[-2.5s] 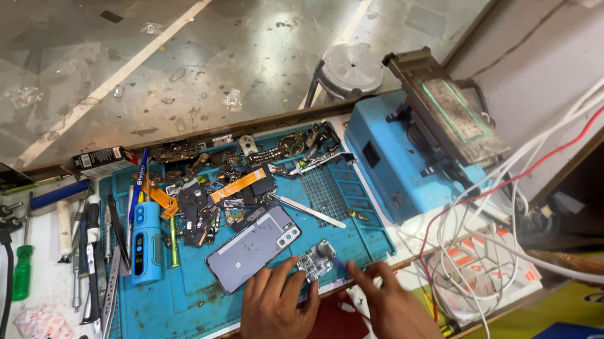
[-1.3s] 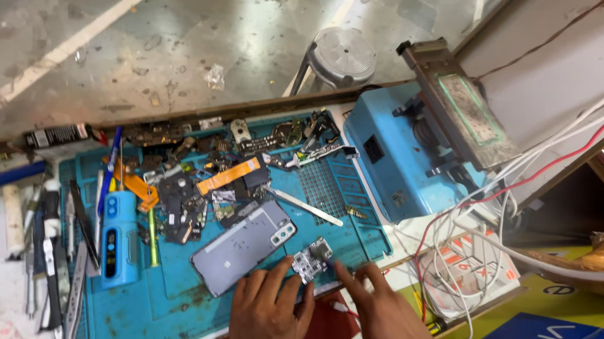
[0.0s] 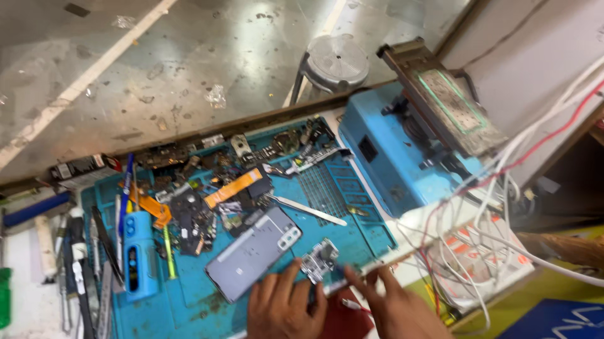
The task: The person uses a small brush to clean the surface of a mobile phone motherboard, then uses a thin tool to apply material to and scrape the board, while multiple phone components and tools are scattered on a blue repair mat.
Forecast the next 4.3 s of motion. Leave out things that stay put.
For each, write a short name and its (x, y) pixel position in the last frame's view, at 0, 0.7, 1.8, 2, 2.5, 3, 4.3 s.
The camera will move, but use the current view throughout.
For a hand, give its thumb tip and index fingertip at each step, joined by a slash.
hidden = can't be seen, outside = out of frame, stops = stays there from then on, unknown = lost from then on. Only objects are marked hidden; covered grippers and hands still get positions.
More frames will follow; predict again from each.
small purple-handled brush: (341, 266) (338, 269) (339, 251) (313, 252) (268, 267) (290, 283) (311, 280)
left hand: (317, 285)/(304, 285) (316, 289)/(305, 287) (315, 286)/(304, 280) (314, 290)/(302, 273) (267, 305)/(258, 284) (278, 312)/(283, 284) (303, 313)/(297, 287)
right hand: (380, 309)/(349, 266) (362, 311)/(339, 267) (375, 287)/(351, 254) (341, 284)/(336, 241) (341, 264)/(327, 234) (347, 262)/(328, 241) (343, 261)/(321, 245)

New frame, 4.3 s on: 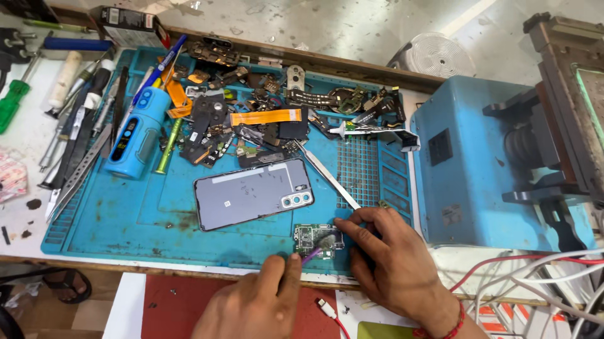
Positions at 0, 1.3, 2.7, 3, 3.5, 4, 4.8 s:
small purple-handled brush: (309, 256) (302, 252) (315, 265) (322, 267) (307, 260) (288, 247) (296, 236)
left hand: (281, 285)/(289, 254) (295, 256)/(281, 275) (289, 294)/(295, 264) (304, 284)/(300, 272) (290, 259)/(277, 278) (263, 280)/(270, 253) (270, 270)/(277, 244)
right hand: (356, 255)/(340, 222) (348, 251)/(336, 220) (350, 252)/(338, 222) (353, 250)/(338, 218) (349, 254)/(337, 217) (355, 254)/(338, 219) (340, 250)/(335, 218)

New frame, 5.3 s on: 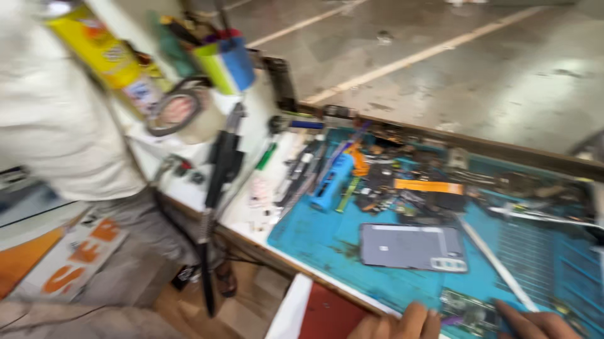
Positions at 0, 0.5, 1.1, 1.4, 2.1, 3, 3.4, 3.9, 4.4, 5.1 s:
small purple-handled brush: (448, 321) (443, 324) (424, 298) (451, 324) (451, 333) (436, 322) (443, 334) (446, 328) (445, 336) (436, 315)
green phone motherboard: (469, 313) (453, 306) (465, 311) (463, 307) (466, 304) (461, 307) (458, 307) (460, 311) (455, 309) (465, 314)
left hand: (426, 306)/(415, 321) (423, 303)/(413, 302) (387, 311)/(383, 302) (417, 335)/(431, 316) (425, 337)/(430, 324) (398, 331)/(418, 312) outside/(425, 325) outside/(428, 318) outside/(431, 321) (419, 313)/(410, 315)
right hand: (486, 318)/(484, 291) (478, 314)/(477, 291) outside/(500, 306) (498, 337)/(493, 300) (503, 332)/(498, 298) (496, 332)/(494, 300) (494, 331)/(490, 298) (495, 332)/(491, 299) (491, 335)/(487, 300) (498, 333)/(492, 301)

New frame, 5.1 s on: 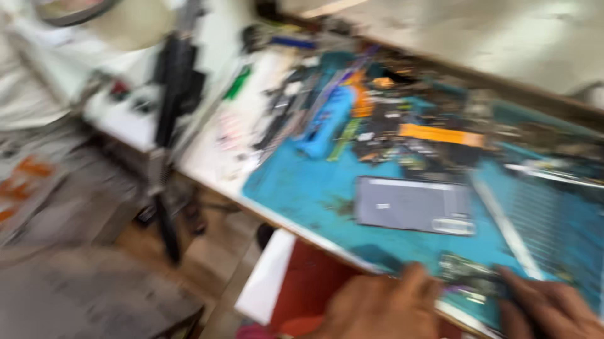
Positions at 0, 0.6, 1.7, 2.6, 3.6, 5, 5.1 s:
small purple-handled brush: (449, 291) (368, 269) (452, 298) (446, 270) (428, 274) (435, 291) (442, 317)
green phone motherboard: (469, 278) (422, 266) (477, 281) (468, 288) stops
left hand: (429, 288)/(417, 288) (351, 275)/(358, 260) (440, 295)/(425, 290) (408, 272)/(412, 260) (386, 279)/(415, 259) (405, 307)/(415, 290) (411, 309)/(418, 290)
right hand: (504, 299)/(503, 267) (459, 293)/(455, 252) (520, 323)/(523, 277) (516, 321)/(510, 279) (505, 319)/(520, 280) (510, 325)/(516, 285) (510, 322)/(516, 284)

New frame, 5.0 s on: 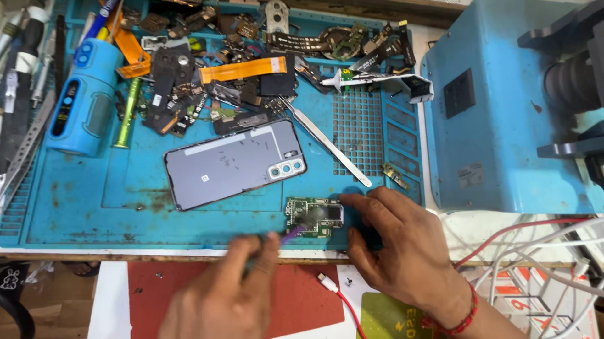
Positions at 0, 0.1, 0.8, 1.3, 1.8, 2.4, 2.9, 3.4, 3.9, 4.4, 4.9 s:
small purple-handled brush: (290, 235) (304, 255) (299, 246) (312, 248) (299, 233) (301, 233) (308, 241) (289, 240) (290, 240) (288, 253) (305, 236)
left hand: (267, 268)/(271, 247) (275, 265)/(275, 244) (269, 273)/(280, 240) (277, 269)/(286, 240) (276, 276)/(286, 239) (267, 256)/(278, 229) (277, 244)/(268, 245) (259, 258)/(259, 241) (257, 223)/(254, 226) (277, 250)/(263, 249) (272, 248)/(266, 239)

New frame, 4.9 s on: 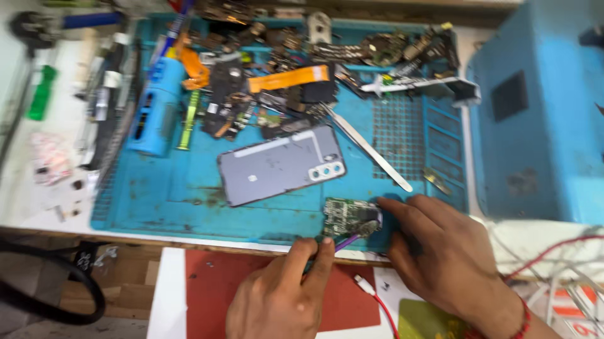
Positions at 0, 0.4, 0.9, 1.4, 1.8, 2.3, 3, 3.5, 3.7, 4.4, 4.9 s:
small purple-handled brush: (344, 243) (308, 221) (316, 237) (312, 225) (328, 240) (320, 233) (321, 247) (385, 252) (374, 234) (385, 230) (375, 228)
green phone motherboard: (351, 218) (348, 225) (351, 223) (353, 222) (352, 221) (354, 219) (356, 225) (356, 214) (362, 214) (353, 230) (358, 228)
left hand: (312, 252)/(307, 244) (293, 256)/(291, 236) (305, 256)/(304, 246) (301, 257)/(301, 240) (301, 255)/(305, 235) (295, 255)/(296, 237) (320, 260)/(341, 230) (343, 256)/(340, 221) (347, 256)/(343, 229) (346, 253)/(340, 221) (333, 281)/(336, 246)
right hand: (393, 236)/(380, 201) (395, 240)/(382, 205) (396, 243)/(384, 204) (401, 241)/(388, 204) (402, 247)/(390, 204) (402, 242)/(389, 201) (341, 294)/(332, 272) (402, 295)/(403, 248) (377, 292)/(387, 243) (398, 300)/(390, 249) (385, 309)/(384, 256)

